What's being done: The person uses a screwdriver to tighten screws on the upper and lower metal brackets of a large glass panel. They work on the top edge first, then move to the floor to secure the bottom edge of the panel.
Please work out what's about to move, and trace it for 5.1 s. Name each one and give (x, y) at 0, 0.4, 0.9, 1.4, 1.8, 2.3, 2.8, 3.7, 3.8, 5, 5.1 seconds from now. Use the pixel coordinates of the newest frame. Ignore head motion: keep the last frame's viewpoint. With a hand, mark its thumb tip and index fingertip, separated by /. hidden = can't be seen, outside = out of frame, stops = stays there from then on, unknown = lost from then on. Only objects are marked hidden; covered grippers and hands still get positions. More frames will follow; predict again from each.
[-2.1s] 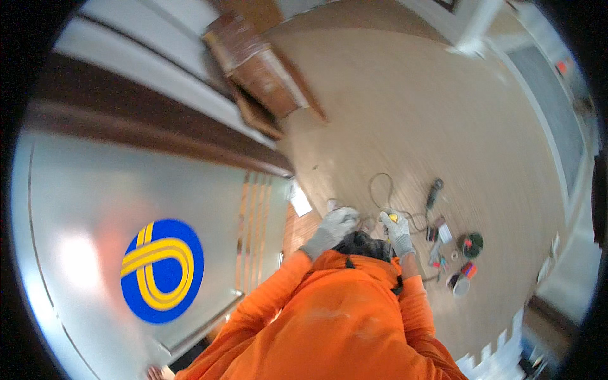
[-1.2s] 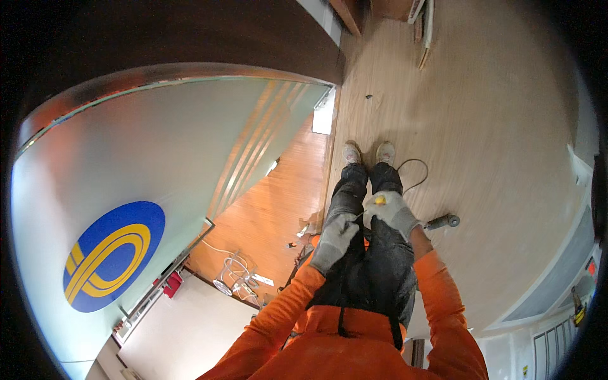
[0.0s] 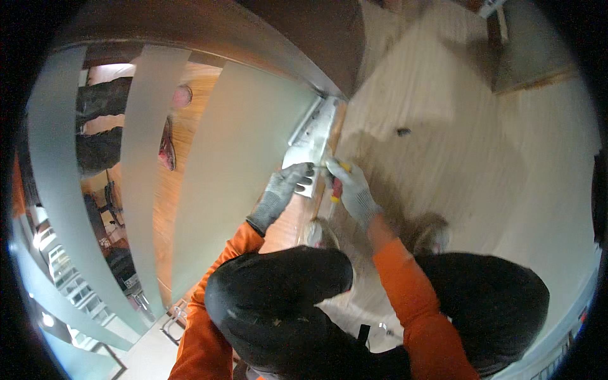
red and yellow screwdriver: (337, 188) (329, 184) (316, 172) (315, 162) (339, 165) (337, 162) (368, 176) stops
thin dark hex key: hidden hidden hidden (292, 147) (281, 144) hidden hidden hidden hidden (336, 113) (336, 112)
left hand: (301, 167)/(311, 168) (306, 164)/(311, 157) (300, 166)/(304, 165) (291, 159)/(293, 159) (279, 152)/(280, 149) (272, 141)/(275, 137) (272, 142)/(272, 140) (322, 148)/(330, 152) (330, 149)/(334, 148) (304, 119)/(312, 120) (304, 120)/(312, 120)
right hand: (328, 163)/(323, 169) (325, 162)/(320, 161) (303, 175)/(305, 176) (302, 167)/(309, 157) (328, 157)/(333, 146) (326, 158)/(333, 146) (321, 145)/(326, 132) (330, 151)/(329, 139) (334, 150)/(333, 138) (344, 111)/(343, 109) (344, 111)/(344, 109)

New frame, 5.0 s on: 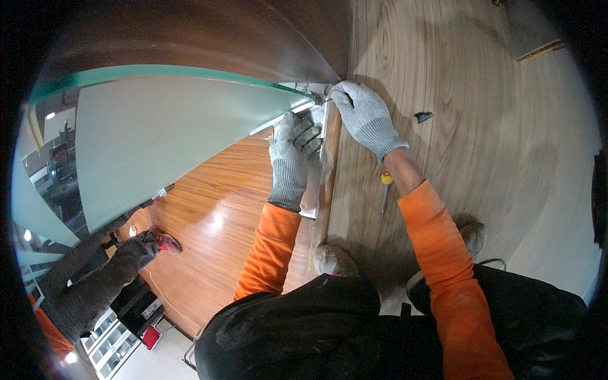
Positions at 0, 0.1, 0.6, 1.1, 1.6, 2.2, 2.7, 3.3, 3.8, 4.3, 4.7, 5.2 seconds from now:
red and yellow screwdriver: (387, 177) (387, 177) (387, 177) (387, 177) (387, 177) (387, 177) (387, 177) (387, 177) (387, 177) (387, 177) (387, 177) (359, 142)
thin dark hex key: (328, 100) (327, 99) (326, 99) (326, 97) (325, 95) (325, 93) (323, 93) hidden hidden hidden (361, 114) (361, 114)
left hand: (287, 115)/(301, 115) (287, 115)/(300, 115) (285, 115)/(301, 113) (285, 115)/(301, 113) (284, 114)/(301, 112) (257, 130)/(260, 132) (255, 133)/(257, 136) (260, 132)/(257, 133) (263, 130)/(260, 132) (269, 118)/(258, 130) (272, 118)/(257, 133) (276, 118)/(259, 134)
right hand: (337, 95)/(337, 94) (337, 95)/(337, 93) (338, 93)/(338, 93) (339, 97)/(340, 96) (338, 94)/(338, 92) (335, 95)/(337, 95) (335, 97)/(337, 93) (331, 104)/(325, 90) (331, 98)/(324, 87) (335, 98)/(327, 89) (374, 115)/(364, 102) (384, 140)/(376, 124)

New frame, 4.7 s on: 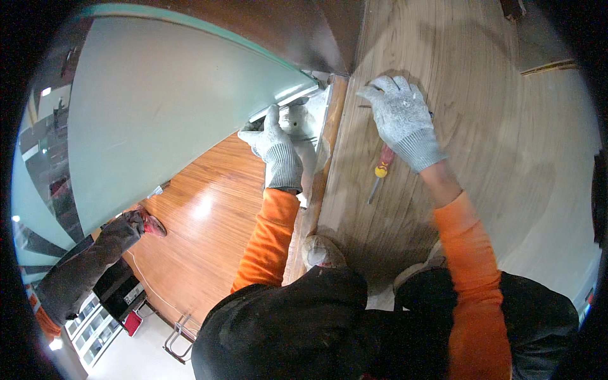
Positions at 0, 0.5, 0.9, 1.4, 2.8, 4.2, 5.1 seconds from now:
red and yellow screwdriver: (384, 163) (376, 137) (329, 75) (323, 68) (306, 183) (320, 146) (368, 133)
left hand: (275, 106)/(257, 120) (279, 107)/(259, 121) (284, 107)/(263, 119) (281, 101)/(266, 112) (261, 213)/(268, 209) (243, 152)/(261, 147) (256, 124)/(258, 116)
right hand: (377, 114)/(368, 100) (387, 140)/(380, 124) (337, 79)/(331, 61) (322, 75)/(327, 53) (309, 198)/(313, 176) (334, 165)/(335, 155) (361, 143)/(366, 136)

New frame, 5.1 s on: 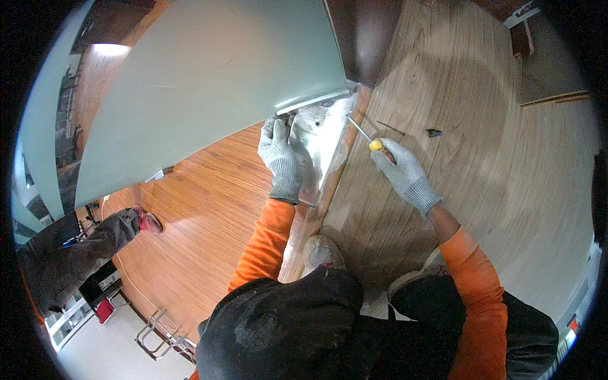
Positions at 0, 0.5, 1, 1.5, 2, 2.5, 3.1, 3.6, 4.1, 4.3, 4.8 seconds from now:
red and yellow screwdriver: (378, 147) (377, 95) (345, 89) (349, 89) (358, 92) (369, 95) (358, 75) (361, 73) (377, 77) (386, 80) (408, 94)
left hand: (277, 123)/(279, 116) (284, 119)/(282, 116) (287, 118)/(285, 113) (289, 118)/(285, 112) (291, 117)/(286, 111) (283, 122)/(280, 115) (284, 122)/(282, 118) (283, 122)/(281, 116) (283, 122)/(281, 118) (284, 121)/(283, 116) (279, 123)/(278, 117)
right hand: (375, 154)/(378, 148) (386, 103)/(387, 84) (371, 91)/(367, 79) (369, 87)/(365, 83) (374, 81)/(357, 80) (384, 99)/(374, 79) (351, 86)/(365, 65) (351, 85)/(364, 64) (357, 82)/(376, 72) (366, 83)/(381, 76) (402, 91)/(404, 88)

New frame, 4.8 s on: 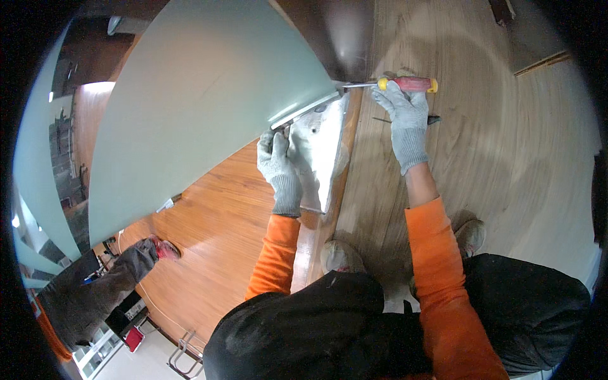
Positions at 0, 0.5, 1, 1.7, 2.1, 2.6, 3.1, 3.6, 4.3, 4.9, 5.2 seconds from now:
red and yellow screwdriver: (397, 85) (392, 77) (394, 70) (397, 73) (394, 69) (396, 73) (414, 72) (386, 136) stops
thin dark hex key: (382, 120) (382, 120) (382, 120) (382, 120) (382, 120) (382, 120) (382, 120) (382, 120) (377, 97) (352, 92) (350, 92)
left hand: (275, 136)/(274, 131) (269, 137)/(269, 132) (268, 137)/(268, 131) (266, 139)/(267, 132) (265, 139)/(268, 132) (261, 137)/(268, 131) stops
right hand: (390, 83)/(392, 79) (382, 78)/(377, 75) (377, 71)/(370, 74) (394, 75)/(382, 77) (390, 69)/(380, 74) (387, 73)/(378, 77) (407, 74)/(395, 80) (378, 139)/(393, 134) (385, 105)/(381, 101) (362, 86)/(354, 90) (361, 86)/(353, 90)

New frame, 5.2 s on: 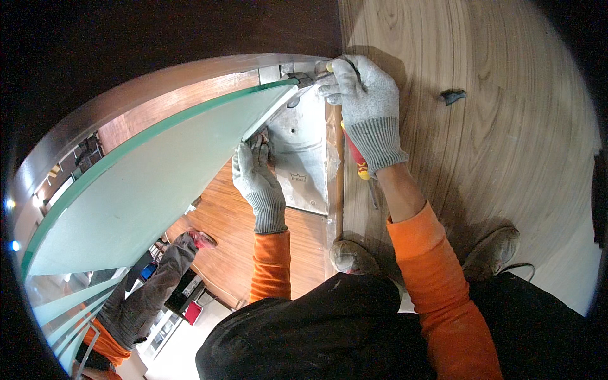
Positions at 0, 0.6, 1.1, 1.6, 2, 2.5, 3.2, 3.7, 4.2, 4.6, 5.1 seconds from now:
red and yellow screwdriver: (359, 161) (359, 161) (359, 161) (359, 161) (335, 205) (271, 225) (284, 192) (300, 199) (316, 206) (319, 207) (314, 178)
thin dark hex key: (322, 78) (319, 79) (317, 77) (350, 91) (376, 105) (376, 105) (376, 105) (374, 93) hidden hidden hidden
left hand: (240, 148)/(246, 137) (241, 148)/(248, 136) (243, 145)/(250, 139) (257, 139)/(260, 139) (274, 131)/(273, 121) (273, 176)/(282, 161) (304, 180)/(297, 168) (319, 155)/(316, 147) (267, 185)/(244, 173) (257, 173)/(263, 164) (239, 154)/(243, 146)
right hand: (337, 64)/(334, 68) (334, 67)/(331, 69) (334, 68)/(329, 73) (385, 92)/(402, 85) (361, 160)/(354, 154) (297, 193)/(292, 172) (402, 93)/(420, 76) (400, 91)/(416, 82) (284, 175)/(288, 162) (326, 202)/(300, 184) (315, 177)/(323, 158)

